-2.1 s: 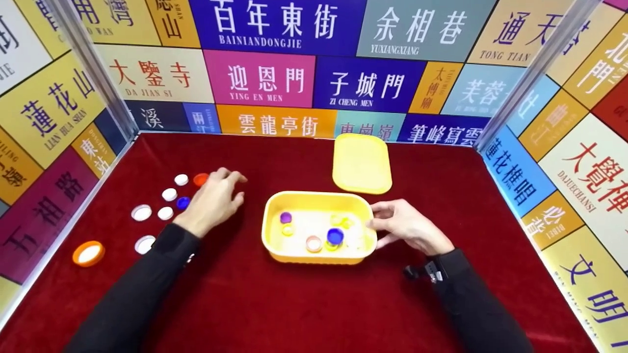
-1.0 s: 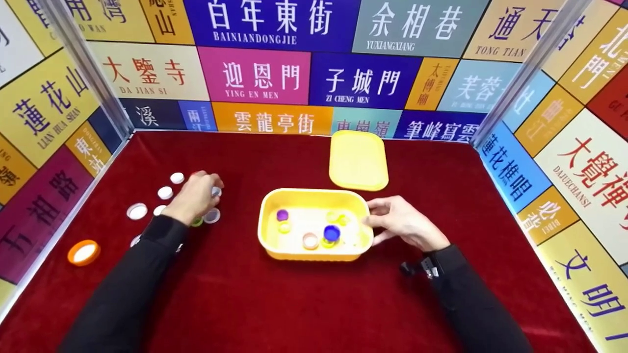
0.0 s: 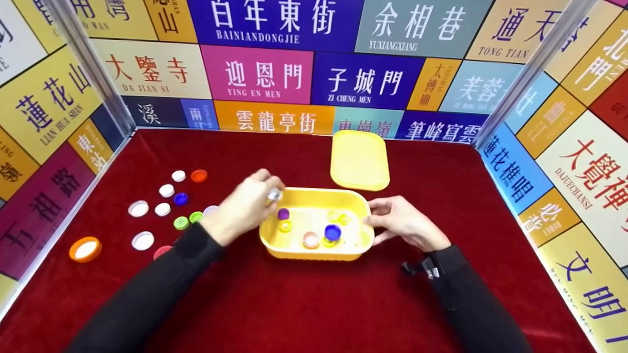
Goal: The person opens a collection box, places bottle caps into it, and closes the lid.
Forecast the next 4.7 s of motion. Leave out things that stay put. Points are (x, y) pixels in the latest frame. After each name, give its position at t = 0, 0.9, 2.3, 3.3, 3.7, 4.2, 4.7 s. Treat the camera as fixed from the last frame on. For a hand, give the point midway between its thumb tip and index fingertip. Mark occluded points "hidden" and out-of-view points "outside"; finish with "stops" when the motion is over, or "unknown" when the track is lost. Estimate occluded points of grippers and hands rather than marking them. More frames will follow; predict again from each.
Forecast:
small white bottle cap: (275, 194) (297, 229) stops
red bottle cap: (199, 176) (199, 176) hidden hidden (230, 179) (264, 188) (288, 212)
left hand: (287, 192) (304, 214) (240, 169) (222, 175) (243, 175) (278, 184) (301, 209)

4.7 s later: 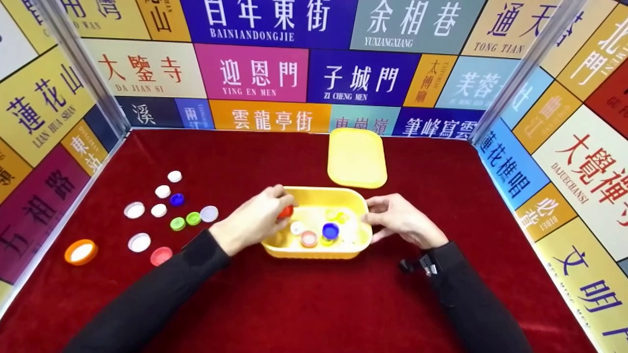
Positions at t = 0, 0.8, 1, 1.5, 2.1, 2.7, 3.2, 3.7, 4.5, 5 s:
translucent whitish bottle cap: (209, 214) (209, 214) (209, 214) (209, 214) (210, 214) (210, 214) (214, 211) (236, 203) (278, 225) (278, 242)
left hand: (298, 208) (301, 210) (298, 208) (286, 203) (249, 195) (226, 210) (230, 209) (253, 199) (294, 222) (293, 219)

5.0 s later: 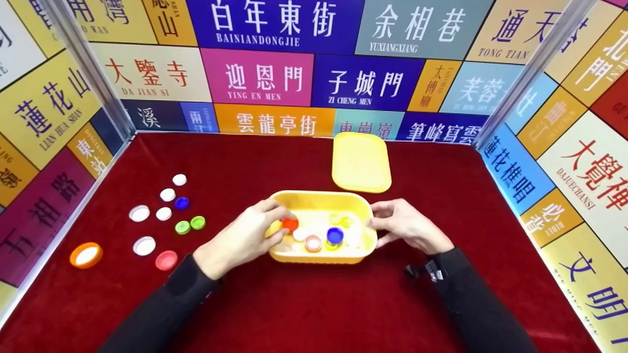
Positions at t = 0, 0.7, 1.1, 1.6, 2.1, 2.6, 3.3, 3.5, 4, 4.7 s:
small white bottle cap: (180, 179) (180, 179) (181, 179) (183, 178) (184, 181) (216, 178) (286, 206) (295, 219) (298, 241) (298, 241)
left hand: (298, 223) (259, 180) (221, 167) (195, 176) (195, 176) (231, 173) (298, 207) (306, 217) (304, 214) (266, 183)

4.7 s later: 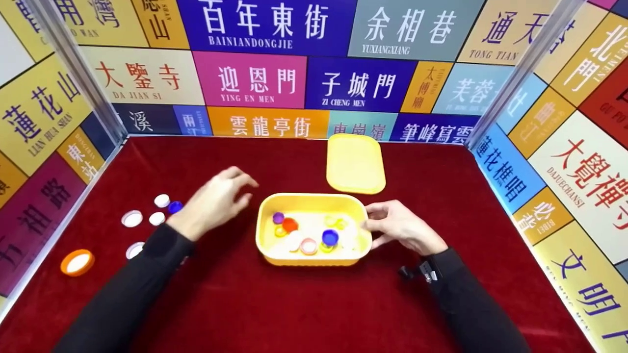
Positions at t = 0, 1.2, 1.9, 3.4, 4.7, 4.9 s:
small white bottle cap: (162, 200) (168, 196) (172, 195) (296, 245) stops
left hand: (260, 187) (179, 191) (183, 190) (313, 225) (263, 196) (245, 199)

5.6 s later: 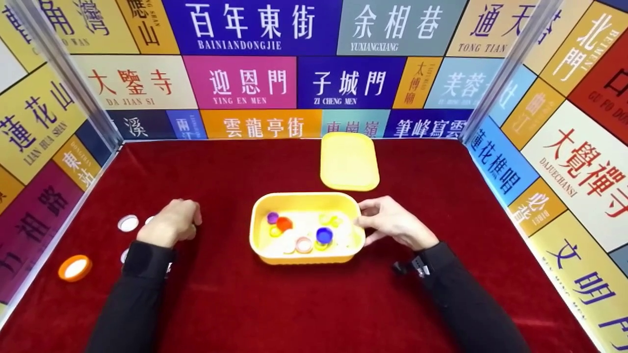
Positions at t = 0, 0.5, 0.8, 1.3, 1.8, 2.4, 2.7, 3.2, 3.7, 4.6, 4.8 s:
green bottle cap: hidden (198, 223) (206, 215) (236, 201) (273, 216) (277, 239) stops
left hand: (201, 224) (206, 221) (215, 211) (251, 197) (286, 214) (291, 222) (286, 217) (254, 200) (197, 201) (137, 220) (141, 212)

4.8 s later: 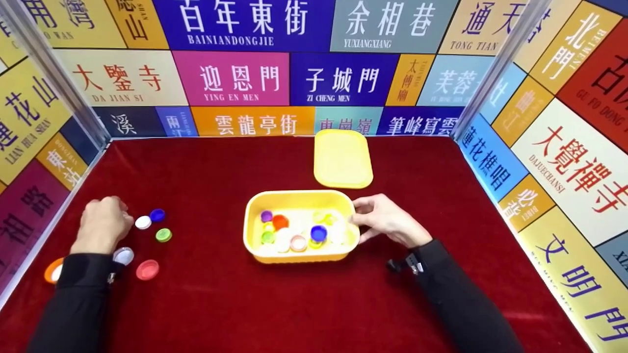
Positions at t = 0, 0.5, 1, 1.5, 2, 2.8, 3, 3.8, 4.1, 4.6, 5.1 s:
wide white bottle cap: (126, 215) (160, 202) (227, 195) (275, 208) (281, 215) (292, 216) stops
large orange cap with white liner: (55, 271) (55, 271) (55, 271) (55, 271) (55, 271) (55, 271) (55, 271) hidden hidden hidden (148, 207)
left hand: (131, 212) (168, 193) (239, 185) (285, 201) (289, 206) (216, 199) (191, 199) (94, 235) (88, 240) (107, 226) (160, 199)

